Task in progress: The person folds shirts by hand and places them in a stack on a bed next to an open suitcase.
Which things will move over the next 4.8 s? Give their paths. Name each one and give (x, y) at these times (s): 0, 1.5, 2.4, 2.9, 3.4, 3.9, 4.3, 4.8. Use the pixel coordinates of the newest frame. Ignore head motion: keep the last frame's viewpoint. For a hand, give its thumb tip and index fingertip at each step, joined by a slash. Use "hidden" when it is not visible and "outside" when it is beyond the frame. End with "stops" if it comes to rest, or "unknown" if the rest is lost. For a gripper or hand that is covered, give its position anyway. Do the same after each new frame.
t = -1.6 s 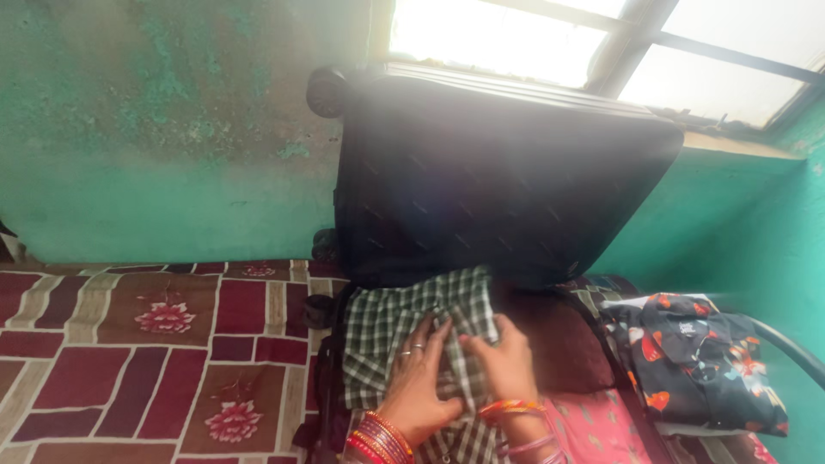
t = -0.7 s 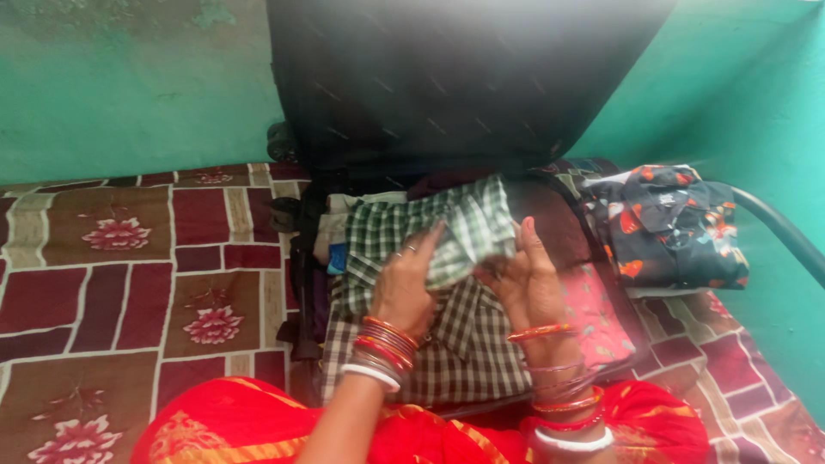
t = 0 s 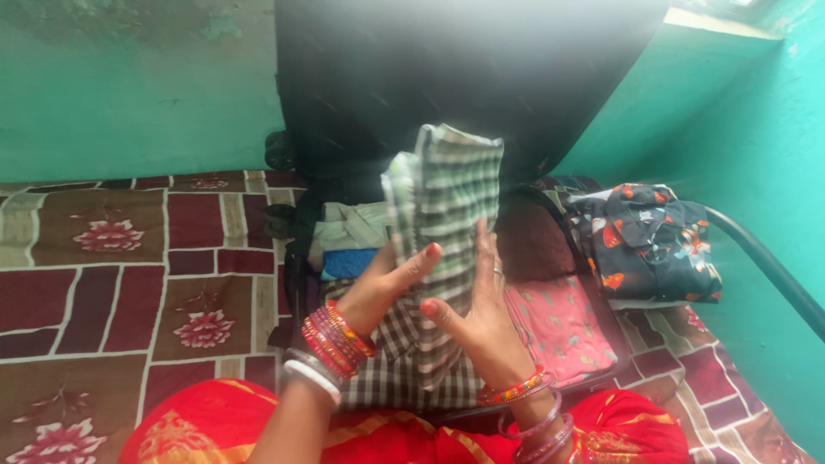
green and white checked shirt: (445, 232) (424, 286) (401, 284) (419, 287) (452, 293) (453, 287) (430, 287) (405, 288)
left hand: (433, 251)/(448, 228) (332, 239)/(314, 208) (278, 220)/(276, 190) (301, 220)/(298, 194) (259, 219)/(252, 194) (253, 215)/(250, 188) (259, 216)/(254, 192) (274, 217)/(268, 193)
right hand: (421, 307)/(487, 221) (458, 301)/(468, 266) (514, 285)/(538, 263) (499, 296)/(507, 267) (670, 288)/(657, 284) (678, 287)/(657, 288) (611, 271)/(627, 245) (483, 295)/(493, 261)

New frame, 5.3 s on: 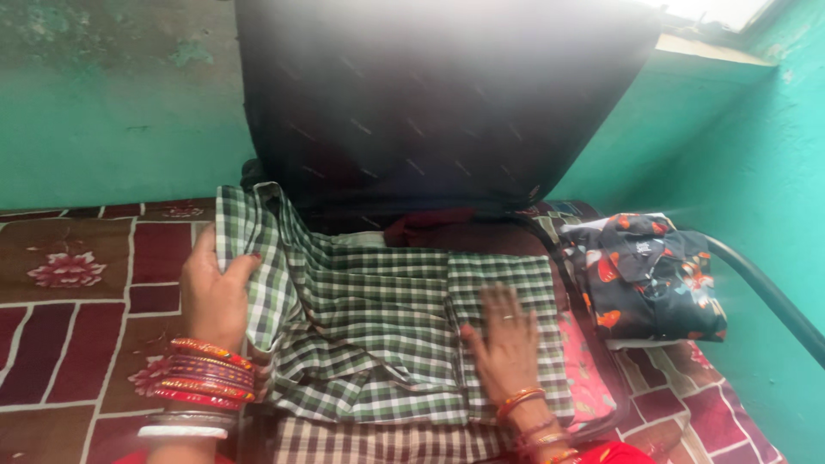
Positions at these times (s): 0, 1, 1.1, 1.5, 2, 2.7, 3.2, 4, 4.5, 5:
green and white checked shirt: (387, 329) (408, 320) (408, 321) (412, 320) (477, 315) (442, 320) (438, 317) (463, 321) stops
left hand: (254, 255)/(249, 225) (305, 263)/(299, 236) (302, 264)/(296, 238) (296, 261)/(299, 223) (345, 299)/(335, 251) (337, 305)/(324, 258) (330, 304)/(315, 259) (425, 328)/(429, 296) (557, 324)/(530, 279) (555, 327)/(525, 284)
right hand: (465, 325)/(486, 287) (535, 313)/(564, 306) (531, 315)/(559, 309) (541, 317)/(552, 306) (626, 302)/(656, 276) (480, 328)/(493, 289) (461, 324)/(488, 294) (559, 317)/(584, 305) (559, 308)/(565, 317) (548, 325)/(569, 319)

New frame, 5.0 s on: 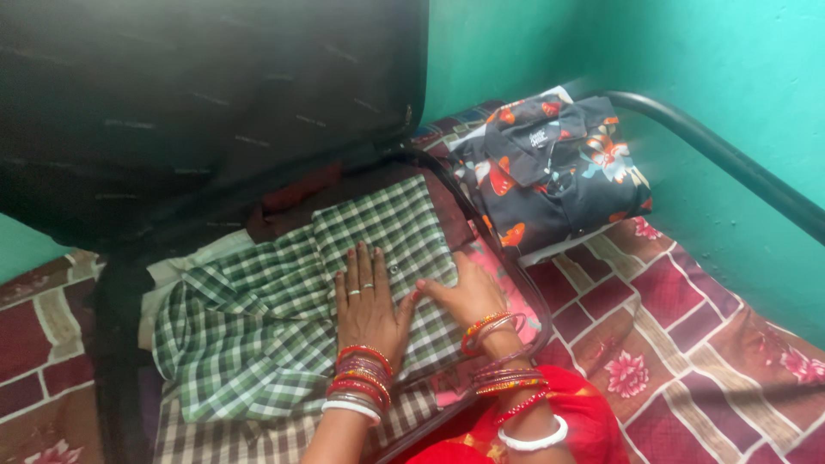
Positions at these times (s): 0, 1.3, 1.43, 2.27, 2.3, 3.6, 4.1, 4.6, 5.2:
green and white checked shirt: (313, 307) (344, 314) (344, 313) (343, 313) (343, 313) (344, 319) (342, 321) (308, 306) (288, 343)
left hand: (417, 287)/(375, 248) (431, 334)/(415, 289) (434, 332)/(418, 287) (445, 331)/(431, 292) (445, 331)/(431, 292) (450, 312)/(419, 264) (391, 308)/(379, 271) (244, 325)/(260, 317) (242, 359)/(214, 336)
right hand: (419, 284)/(454, 263) (381, 312)/(378, 306) (386, 310)/(382, 306) (392, 312)/(391, 311) (391, 312)/(390, 312) (449, 290)/(482, 244) (415, 292)/(437, 249) (282, 372)/(306, 300) (323, 327)/(354, 275)

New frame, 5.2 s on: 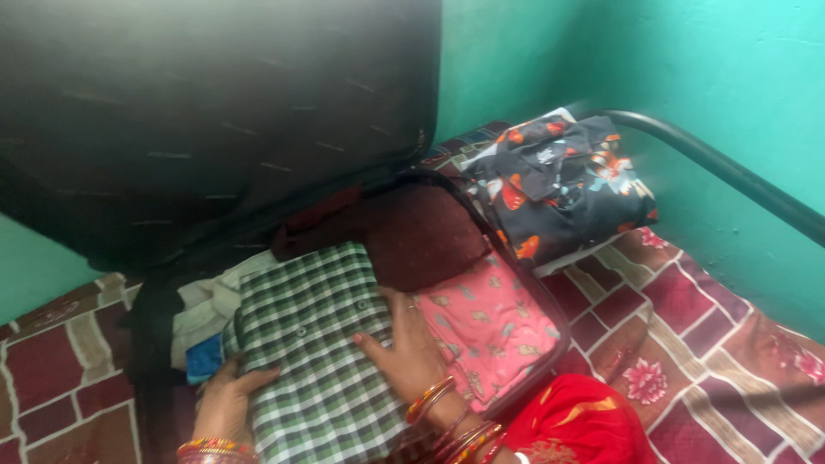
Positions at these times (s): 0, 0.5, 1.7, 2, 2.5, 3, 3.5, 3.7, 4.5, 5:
green and white checked shirt: (320, 354) (325, 358) (330, 356) (332, 353) (263, 232) (340, 363) (361, 353) (360, 352) (372, 347) (373, 346)
left hand: (276, 371)/(247, 352) (275, 371)/(249, 340) (276, 355)/(244, 342) (276, 348)/(242, 334) (205, 341)/(274, 325) (265, 352)/(235, 347) (264, 352)/(254, 345) (267, 354)/(263, 348) (304, 336)/(295, 344) (283, 337)/(282, 344)
right hand: (355, 336)/(381, 287) (358, 336)/(399, 290) (357, 334)/(347, 321) (360, 335)/(348, 320) (385, 314)/(325, 260) (416, 377)/(392, 346) (420, 275)/(424, 270) (409, 288)/(417, 282) (432, 283)/(425, 277) (436, 281)/(430, 273)

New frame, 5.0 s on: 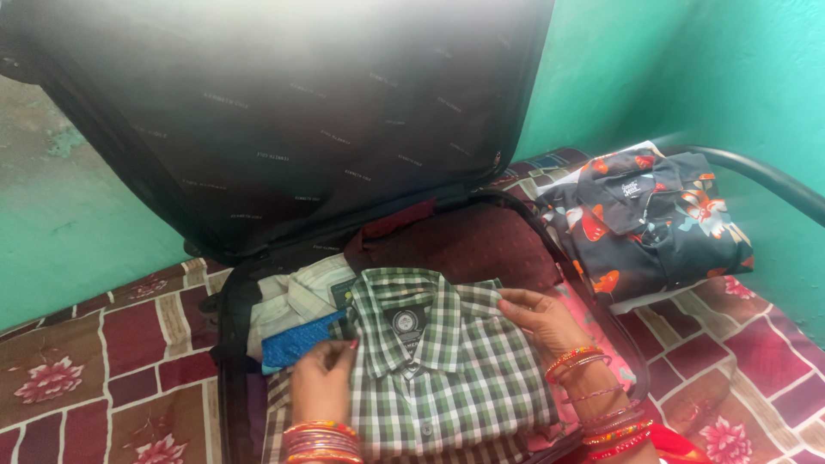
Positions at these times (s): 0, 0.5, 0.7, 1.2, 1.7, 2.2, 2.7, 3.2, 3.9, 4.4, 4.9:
left hand: (351, 341)/(347, 347) (329, 349)/(325, 352) (323, 353)/(332, 361) (331, 339)/(326, 343) (346, 398)/(346, 407) (351, 418)/(349, 436) (343, 424)/(347, 424) (335, 411)/(337, 410) (335, 376)/(324, 384) (336, 359)/(326, 358) (335, 348)/(337, 346)
right hand: (504, 303)/(495, 293) (508, 304)/(501, 293) (511, 304)/(503, 296) (512, 307)/(510, 294) (513, 309)/(509, 296) (524, 338)/(526, 325) (536, 357)/(533, 341) (528, 347)/(526, 332) (526, 338)/(524, 323) (525, 328)/(520, 321) (510, 296)/(500, 301)

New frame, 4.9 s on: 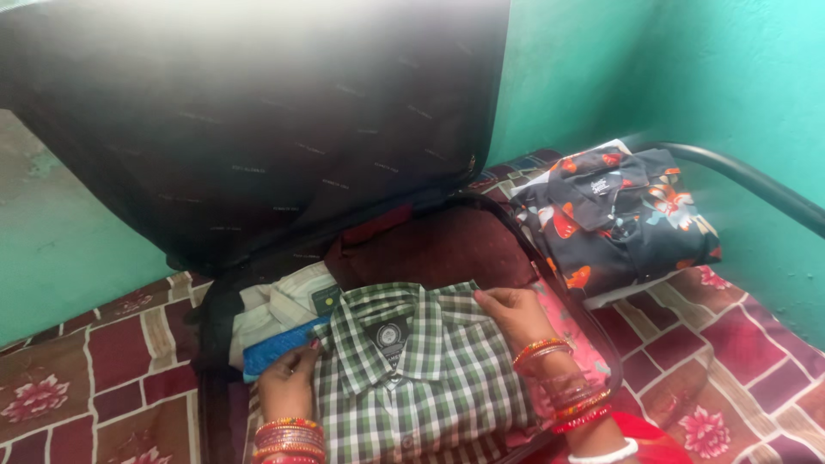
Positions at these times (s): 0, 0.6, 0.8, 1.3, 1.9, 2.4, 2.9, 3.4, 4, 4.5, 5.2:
green and white checked shirt: (415, 367) (416, 362) (416, 364) (412, 367) (412, 367) (403, 367) (395, 371) (397, 370) (400, 372) (410, 369) (407, 373)
left hand: (313, 350)/(317, 348) (310, 345)/(313, 347) (309, 344)/(315, 348) (314, 343)/(313, 339) (325, 355)/(298, 333) (403, 364)/(381, 320) (401, 364)/(373, 323) (420, 375)/(376, 329) (393, 364)/(359, 322) (395, 363)/(358, 320) (326, 378)/(299, 385)
right hand: (479, 293)/(471, 299) (474, 302)/(480, 281) (471, 299)/(474, 278) (470, 319)/(476, 283) (471, 314)/(478, 291) (408, 352)/(406, 305) (428, 332)/(450, 286) (422, 369)/(439, 314) (462, 438)/(458, 428) (494, 351)/(502, 344) (485, 353)/(489, 346)

